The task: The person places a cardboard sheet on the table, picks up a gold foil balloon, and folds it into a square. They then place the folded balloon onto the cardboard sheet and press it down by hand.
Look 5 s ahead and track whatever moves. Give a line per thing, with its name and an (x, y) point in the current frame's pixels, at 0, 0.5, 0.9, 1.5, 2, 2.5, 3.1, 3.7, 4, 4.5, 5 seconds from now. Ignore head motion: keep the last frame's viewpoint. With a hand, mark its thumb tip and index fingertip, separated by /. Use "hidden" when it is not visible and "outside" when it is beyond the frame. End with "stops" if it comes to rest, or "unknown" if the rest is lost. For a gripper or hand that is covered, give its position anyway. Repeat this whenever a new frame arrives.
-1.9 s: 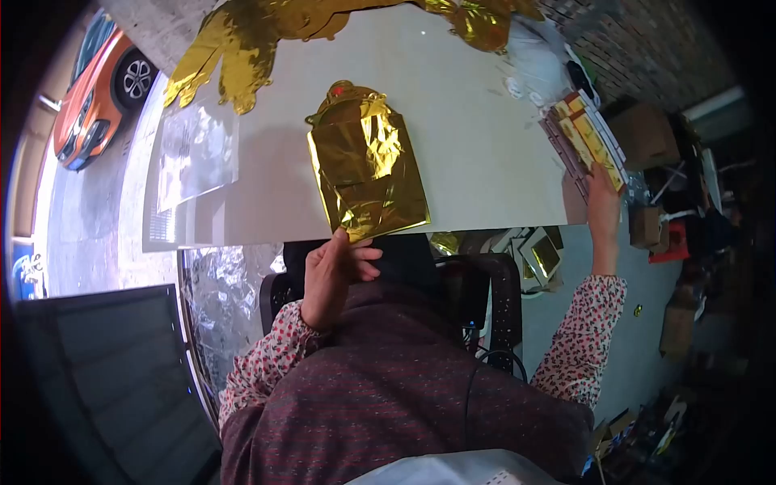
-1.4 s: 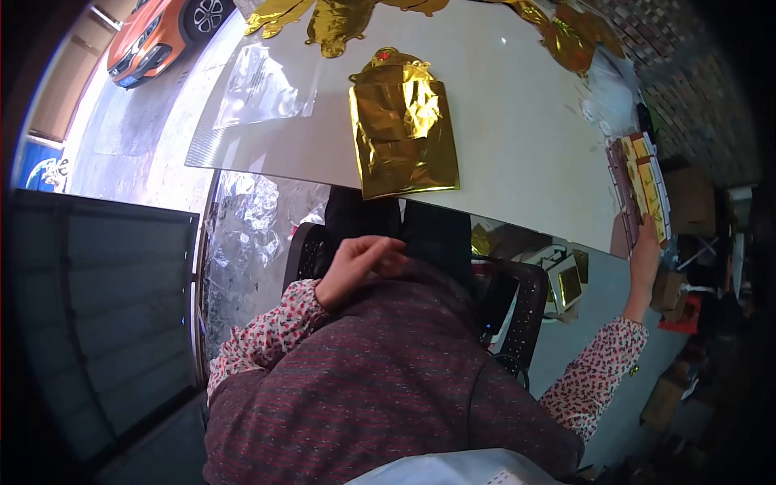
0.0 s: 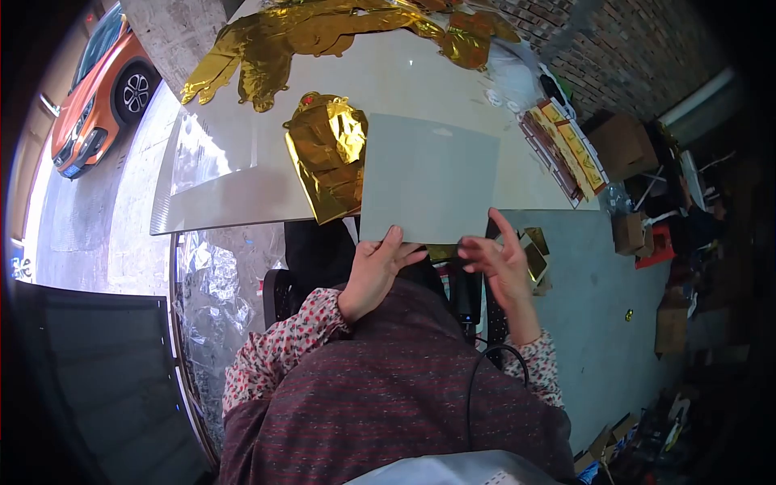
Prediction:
folded gold foil balloon: (329, 158) (329, 158) (329, 158) (329, 158) (329, 158) (329, 158) (329, 158) (329, 158) (333, 157) (327, 160) (336, 219)
grey cardboard sheet: (428, 181) (515, 155) (438, 167) (438, 167) (438, 167) (438, 167) (433, 167) (425, 151) stops
small white ribbon coil: hidden hidden hidden (530, 90) (531, 85) (436, 152) (441, 149) stops
left hand: (395, 228)/(415, 224) (437, 263)/(448, 255) (387, 253)/(394, 246) (374, 251)/(379, 245) (371, 257)/(376, 249) (376, 261)/(384, 251) (421, 227)/(435, 206) (414, 222)/(419, 207) (315, 222)/(328, 236) (302, 214)/(322, 231) (299, 272)/(312, 285)
right hand: (489, 237)/(483, 219) (548, 172)/(550, 166) (500, 123)/(508, 119) (524, 83)/(528, 90) (532, 85)/(533, 74) (459, 162)/(462, 135) (447, 163)/(443, 147) (438, 159)/(436, 140) (388, 195)/(386, 173) (376, 209)/(377, 188) (364, 222)/(359, 233)

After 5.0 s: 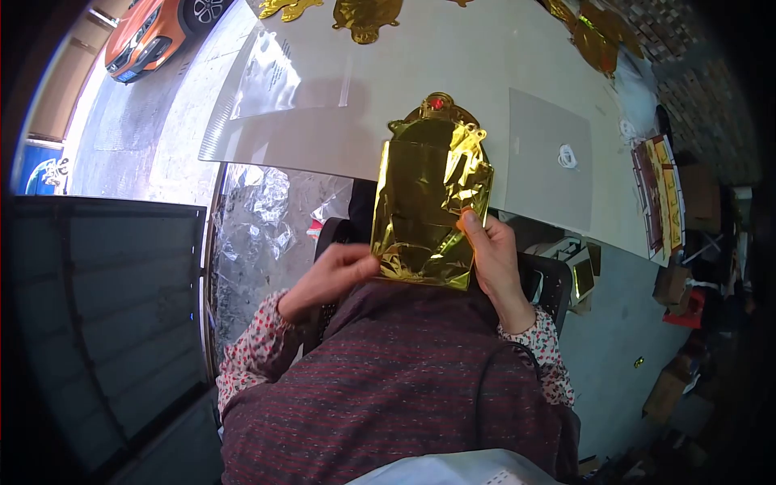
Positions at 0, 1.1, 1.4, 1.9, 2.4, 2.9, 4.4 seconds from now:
folded gold foil balloon: (432, 199) (424, 194) (422, 194) (422, 198) (424, 201) (417, 201) (416, 208)
left hand: (380, 256)/(387, 269) (387, 207)/(396, 218) (386, 207)/(397, 216) (383, 210)/(396, 218) (382, 216)/(394, 226) (381, 210)/(397, 222) (380, 210)/(394, 228)

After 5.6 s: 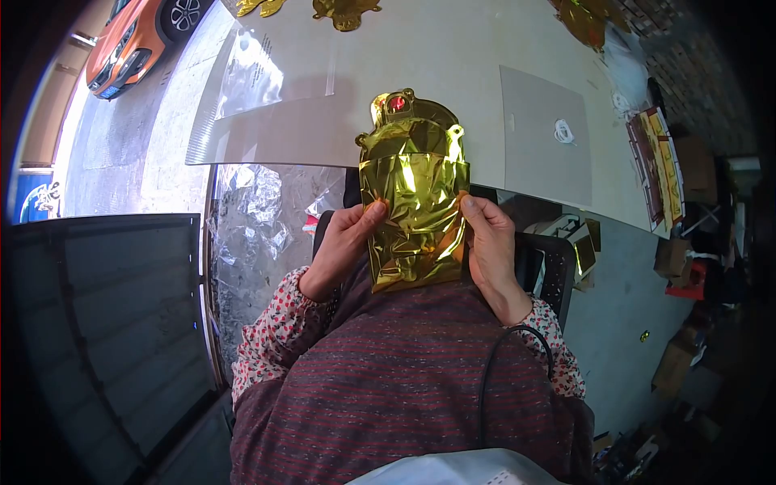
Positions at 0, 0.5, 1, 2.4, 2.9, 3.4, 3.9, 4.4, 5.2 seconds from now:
right hand: (467, 200)/(458, 200) (473, 192)/(458, 201) (472, 193)/(459, 200) (473, 200)/(449, 206) (467, 212)/(449, 210) (476, 199)/(454, 202) (459, 204)/(445, 203) (478, 209)/(482, 205) (468, 220)/(465, 220)

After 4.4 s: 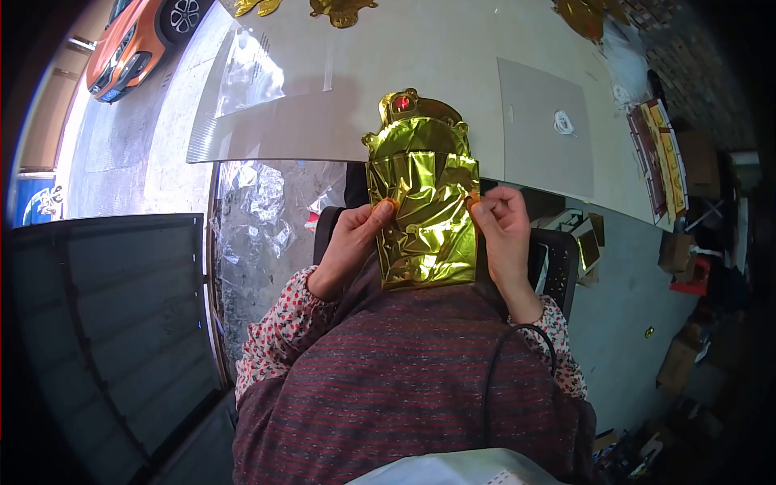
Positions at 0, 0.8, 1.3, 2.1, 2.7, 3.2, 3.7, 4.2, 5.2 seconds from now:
left hand: (386, 205)/(403, 216) (386, 204)/(402, 219) (385, 203)/(403, 219) (387, 206)/(403, 222) (387, 206)/(404, 222) (389, 207)/(406, 213) (386, 203)/(405, 211) (384, 207)/(362, 174) (391, 209)/(398, 190)
right hand: (478, 202)/(483, 199) (469, 213)/(466, 214) (470, 209)/(464, 213) (475, 201)/(474, 223) (475, 204)/(467, 203) (481, 202)/(472, 208) (476, 200)/(470, 201) (477, 207)/(468, 198) (477, 226)/(477, 207)

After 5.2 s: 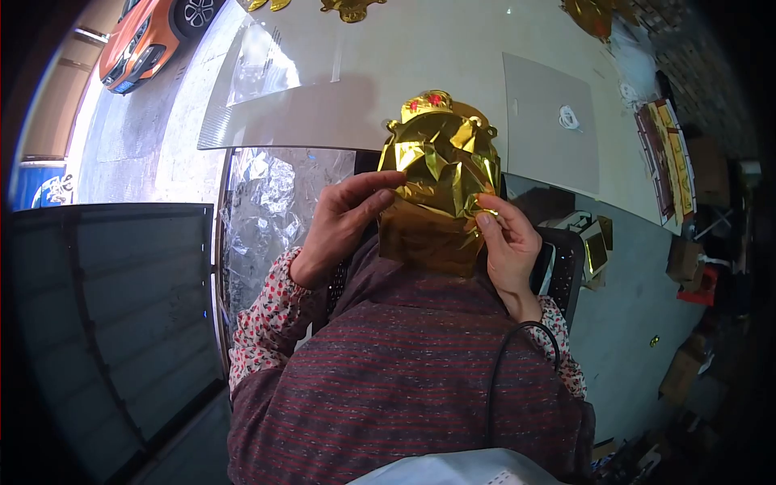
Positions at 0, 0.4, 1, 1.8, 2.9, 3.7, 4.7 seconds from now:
folded gold foil balloon: (436, 192) (450, 206) (459, 247) (456, 260) (462, 270) (441, 303) (430, 292)
left hand: (393, 196)/(401, 178) (393, 234)/(400, 201) (389, 281)/(396, 245) (381, 298)/(385, 282) (384, 298)/(386, 268) (386, 309)/(396, 299) (386, 263)/(399, 251)
right hand: (480, 216)/(480, 197) (493, 246)/(499, 229) (509, 282)/(517, 272) (509, 298)/(519, 287) (500, 308)/(523, 285) (501, 316)/(526, 285) (492, 262)/(504, 225)

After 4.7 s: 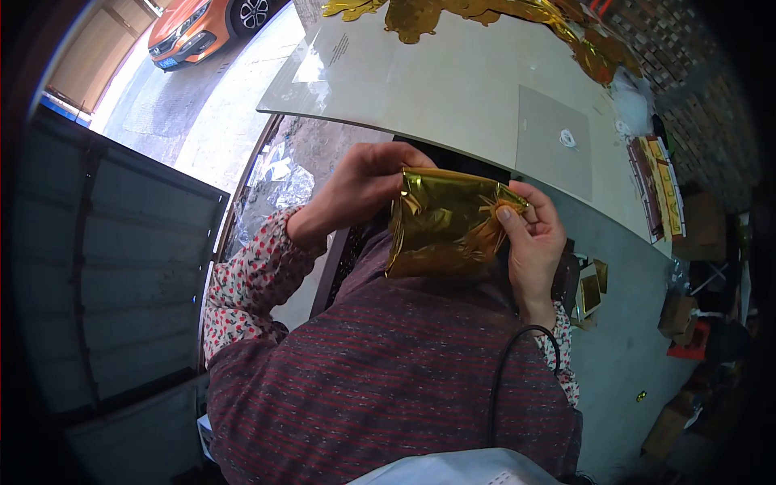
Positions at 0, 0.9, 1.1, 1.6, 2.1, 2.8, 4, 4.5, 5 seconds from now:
folded gold foil balloon: (451, 223) (447, 205) (448, 206) (447, 211) (445, 216) (489, 158) (486, 169) (492, 183) (488, 176)
left hand: (424, 180)/(433, 179) (421, 163)/(421, 172) (420, 163)/(417, 165) (412, 165)/(412, 162) (425, 168)/(426, 167) (431, 125)/(466, 152) (466, 169)/(473, 165) (457, 164)/(468, 167) (453, 130)/(466, 139)
right hand: (502, 208)/(511, 180) (491, 192)/(496, 170) (490, 192)/(495, 168) (507, 199)/(510, 172) (488, 196)/(482, 185) (528, 159)/(515, 167) (537, 157)/(518, 159) (532, 169)/(519, 179) (530, 160)/(512, 164)

